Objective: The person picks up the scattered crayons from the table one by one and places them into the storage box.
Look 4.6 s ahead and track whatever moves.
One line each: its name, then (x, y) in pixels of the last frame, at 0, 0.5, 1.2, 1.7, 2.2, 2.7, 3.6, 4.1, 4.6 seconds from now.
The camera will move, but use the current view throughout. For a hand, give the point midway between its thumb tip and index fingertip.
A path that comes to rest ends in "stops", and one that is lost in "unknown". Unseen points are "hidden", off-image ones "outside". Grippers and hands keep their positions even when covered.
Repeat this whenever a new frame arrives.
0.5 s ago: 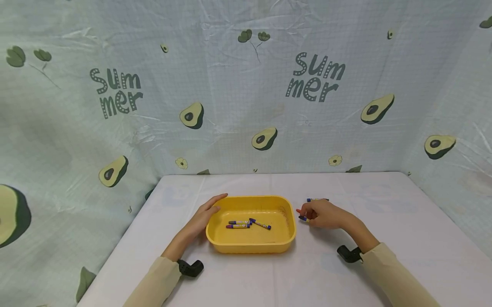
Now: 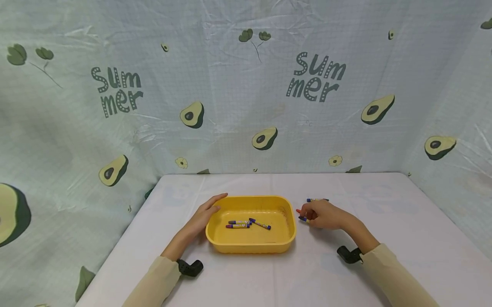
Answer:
dark blue crayon: (304, 219) (304, 220) (304, 214) (288, 190) (256, 197) (249, 210) (244, 219) (243, 219) (246, 215)
right hand: (301, 221) (300, 221) (301, 216) (282, 192) (246, 196) (239, 209) (235, 221) (235, 222) (241, 208)

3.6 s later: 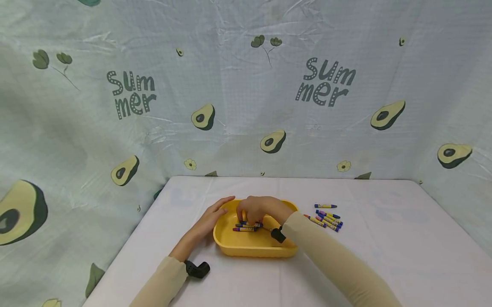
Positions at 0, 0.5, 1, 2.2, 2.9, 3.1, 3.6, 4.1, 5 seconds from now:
right hand: (243, 224) (242, 224) (249, 210) (309, 220) (312, 227) (310, 227) stops

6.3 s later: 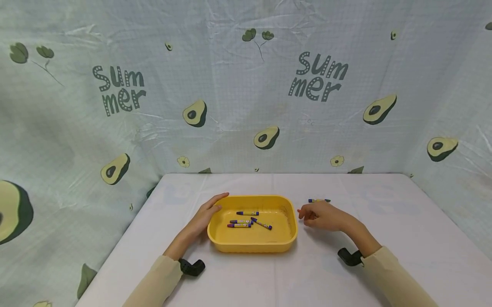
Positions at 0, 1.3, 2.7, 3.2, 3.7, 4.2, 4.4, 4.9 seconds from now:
orange-red crayon: (303, 212) (307, 215) (280, 193) (250, 202) (245, 215) (242, 219) stops
right hand: (299, 221) (303, 218) (275, 193) (244, 203) (237, 215) (237, 219) (237, 220) (238, 215)

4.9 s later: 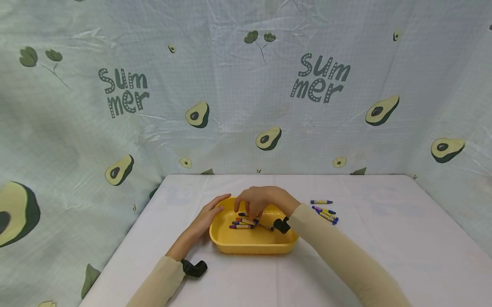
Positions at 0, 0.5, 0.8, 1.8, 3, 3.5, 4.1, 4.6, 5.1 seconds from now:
dark teal crayon: (325, 211) (325, 211) (325, 211) (325, 211) (320, 205) (320, 204) (303, 195) (262, 197) (248, 216)
right hand: (240, 216) (268, 203) (296, 201) (319, 208) (318, 206) (315, 201) (295, 194) (258, 198) (241, 215)

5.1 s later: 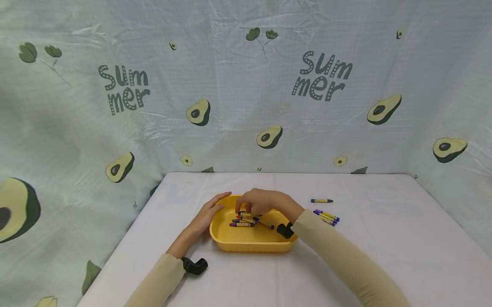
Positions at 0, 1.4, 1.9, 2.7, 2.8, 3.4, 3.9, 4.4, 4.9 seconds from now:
right hand: (241, 214) (264, 201) (303, 201) (322, 210) (321, 211) (321, 215) (321, 216) (320, 214) (317, 212)

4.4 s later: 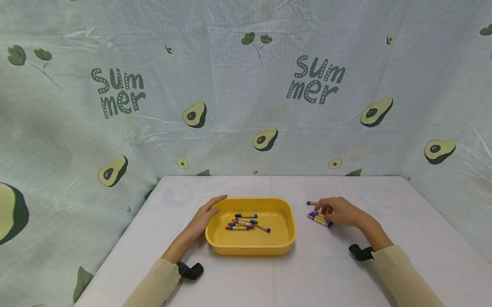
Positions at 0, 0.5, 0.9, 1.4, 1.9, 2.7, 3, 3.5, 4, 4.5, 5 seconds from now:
purple crayon: (321, 216) (319, 214) (309, 211) (277, 201) (252, 211) (245, 219) stops
right hand: (315, 215) (313, 213) (303, 210) (273, 201) (246, 210) (241, 217) (239, 219) (242, 214) (278, 199) (311, 212) (312, 217)

